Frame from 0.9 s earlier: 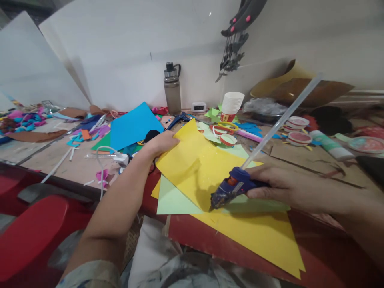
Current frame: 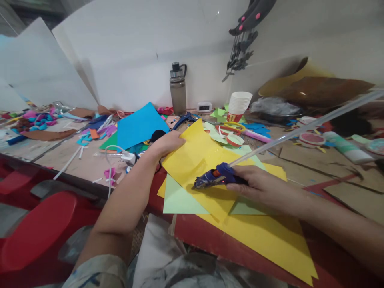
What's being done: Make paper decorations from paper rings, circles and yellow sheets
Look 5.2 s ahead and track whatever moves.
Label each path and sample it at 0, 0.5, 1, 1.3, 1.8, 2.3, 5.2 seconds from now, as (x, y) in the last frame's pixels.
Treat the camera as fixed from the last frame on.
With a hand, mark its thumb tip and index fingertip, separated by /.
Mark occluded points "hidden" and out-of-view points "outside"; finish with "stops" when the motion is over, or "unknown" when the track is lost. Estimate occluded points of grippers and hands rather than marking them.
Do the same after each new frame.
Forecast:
blue hot glue gun: (219, 174) (232, 182) (204, 165) (211, 162) (225, 160) (260, 161) (238, 163)
right hand: (221, 182)/(215, 179) (235, 189)/(225, 185) (207, 173)/(204, 170) (213, 170)/(209, 166) (228, 165)/(224, 163) (263, 171)/(258, 171) (244, 166)/(243, 168)

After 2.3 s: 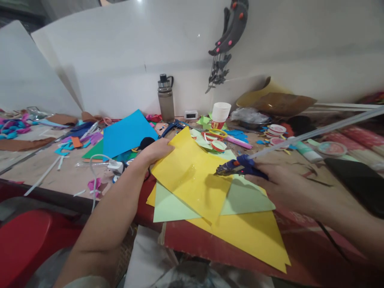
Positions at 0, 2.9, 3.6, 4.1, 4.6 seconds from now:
blue hot glue gun: (240, 166) (222, 168) (247, 152) (240, 156) (224, 150)
right hand: (243, 174)/(240, 174) (227, 171)/(227, 172) (245, 160)/(251, 165) (244, 163)/(248, 168) (227, 157)/(227, 157)

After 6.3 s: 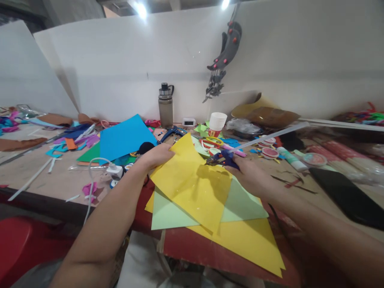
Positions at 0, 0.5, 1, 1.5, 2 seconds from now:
blue hot glue gun: (224, 158) (241, 163) (229, 160) (241, 161) (269, 158)
left hand: (175, 156)/(176, 159) (175, 157)/(176, 159) (175, 157)/(175, 160) (174, 156)/(176, 159) (193, 149)/(188, 148)
right hand: (225, 164)/(226, 165) (241, 170)/(245, 173) (230, 167)/(231, 170) (242, 167)/(243, 172) (263, 162)/(268, 171)

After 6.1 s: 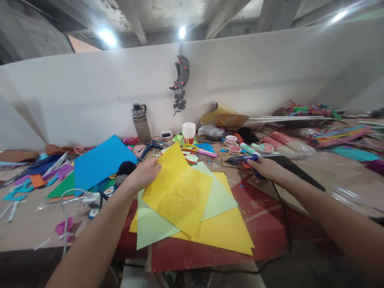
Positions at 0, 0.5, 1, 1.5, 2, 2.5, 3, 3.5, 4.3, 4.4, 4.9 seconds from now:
yellow paper sheet: (178, 189) (189, 195) (197, 196) (201, 201) (201, 201) (201, 202) (202, 206) (201, 209) (201, 212) (201, 212) (201, 208)
left hand: (163, 165)/(168, 166) (191, 171)/(190, 163) (195, 190)/(194, 178) (194, 194)/(196, 181) (192, 196)/(194, 182) (196, 202)/(194, 184) (198, 205)/(196, 185) (196, 209)/(188, 199) (193, 207)/(187, 192) (193, 208)/(186, 196) (193, 205)/(184, 196)
right hand: (246, 159)/(249, 166) (213, 163)/(210, 163) (217, 159)/(212, 161) (215, 169)/(214, 169) (215, 169)/(213, 169) (214, 172)/(212, 171) (197, 179)/(188, 173) (188, 197)/(183, 179) (186, 198)/(177, 186) (187, 197)/(177, 184) (191, 186)/(184, 170)

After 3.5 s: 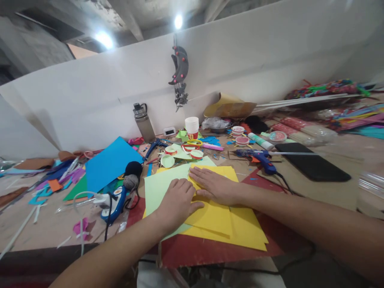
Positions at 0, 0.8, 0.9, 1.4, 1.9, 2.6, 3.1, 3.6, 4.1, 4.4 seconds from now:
yellow paper sheet: (208, 206) (208, 208) (208, 208) (208, 204) (204, 202) (193, 191) (194, 174) (189, 142) (180, 135) (179, 133)
left hand: (204, 206)/(194, 196) (200, 203)/(194, 189) (200, 204)/(193, 193) (200, 201)/(191, 193) (189, 183)/(184, 172) (190, 165)/(187, 172) (187, 153)/(186, 162) (178, 144)/(180, 149) (182, 148)/(184, 149) (180, 147)/(182, 147)
right hand: (195, 194)/(189, 176) (192, 195)/(182, 183) (193, 194)/(182, 181) (196, 183)/(189, 167) (195, 189)/(188, 173) (192, 160)/(194, 165) (210, 127)/(203, 139) (212, 123)/(205, 128) (195, 147)/(197, 149) (199, 136)/(199, 139)

